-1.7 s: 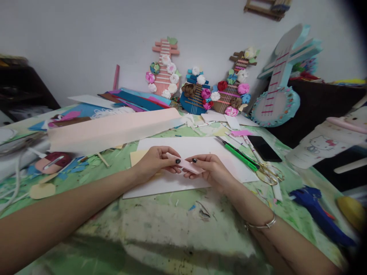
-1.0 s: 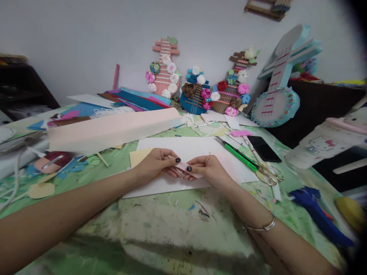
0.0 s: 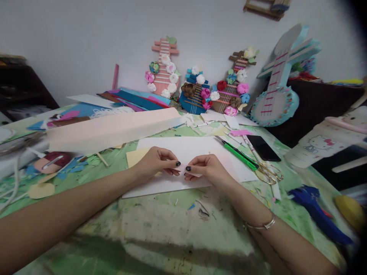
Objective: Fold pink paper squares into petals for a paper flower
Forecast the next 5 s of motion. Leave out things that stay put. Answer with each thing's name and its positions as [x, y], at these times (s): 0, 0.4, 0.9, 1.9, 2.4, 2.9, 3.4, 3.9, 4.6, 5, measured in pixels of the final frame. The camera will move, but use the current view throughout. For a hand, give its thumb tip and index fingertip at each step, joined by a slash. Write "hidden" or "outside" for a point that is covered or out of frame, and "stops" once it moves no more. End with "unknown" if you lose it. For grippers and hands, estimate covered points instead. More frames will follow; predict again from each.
folded pink paper strip: [183, 167] [183, 167] [185, 161] [185, 170] [186, 165] [187, 164] [187, 161] stops
left hand: [183, 164]/[179, 166] [184, 163]/[179, 165] [179, 156]/[175, 157] [186, 166]/[183, 168] [181, 159]/[179, 161] [179, 159]/[177, 161] [178, 158]/[176, 159] [177, 157]/[175, 158] [177, 156]/[171, 160] [174, 147]/[169, 157]
right hand: [185, 169]/[186, 170] [184, 168]/[185, 169] [194, 161]/[194, 162] [184, 165]/[186, 170] [191, 164]/[192, 166] [196, 163]/[197, 164] [199, 162]/[197, 160] [196, 162]/[196, 161] [204, 158]/[202, 157] [203, 159]/[199, 156]

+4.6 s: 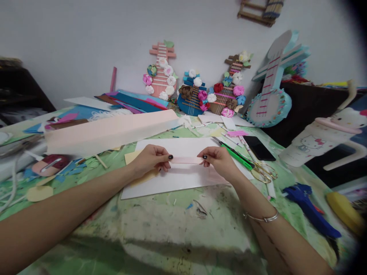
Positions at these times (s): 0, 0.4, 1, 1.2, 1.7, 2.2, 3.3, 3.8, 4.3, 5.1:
left hand: [175, 157]/[169, 161] [172, 149]/[167, 158] [178, 164]/[179, 163] [180, 162]/[180, 164] [179, 160]/[183, 159] [181, 162]/[184, 155] [184, 164]/[189, 169] [185, 168]/[185, 172] [183, 173]/[180, 162] [183, 167]/[180, 166]
right hand: [201, 158]/[199, 157] [201, 159]/[196, 157] [197, 151]/[194, 152] [188, 168]/[184, 151] [190, 162]/[189, 159] [194, 162]/[192, 157] [189, 164]/[183, 164] [190, 166]/[186, 168] [189, 164]/[187, 167] [187, 164]/[187, 167]

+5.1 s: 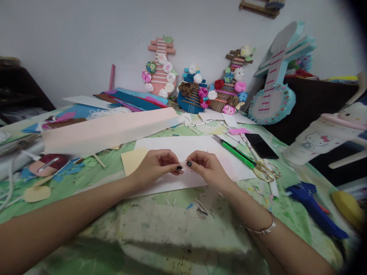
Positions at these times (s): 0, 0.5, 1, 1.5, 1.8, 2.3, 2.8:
left hand: [183, 166]/[179, 166] [182, 165]/[176, 164] [182, 166]/[178, 162] [184, 167]/[180, 161] [177, 157]/[171, 152] [174, 157]/[164, 153] [175, 157]/[169, 152]
right hand: [187, 163]/[187, 166] [187, 163]/[186, 166] [187, 165]/[184, 168] [187, 170]/[181, 167] [216, 149]/[212, 143] [256, 144]/[260, 144] [257, 144]/[262, 144]

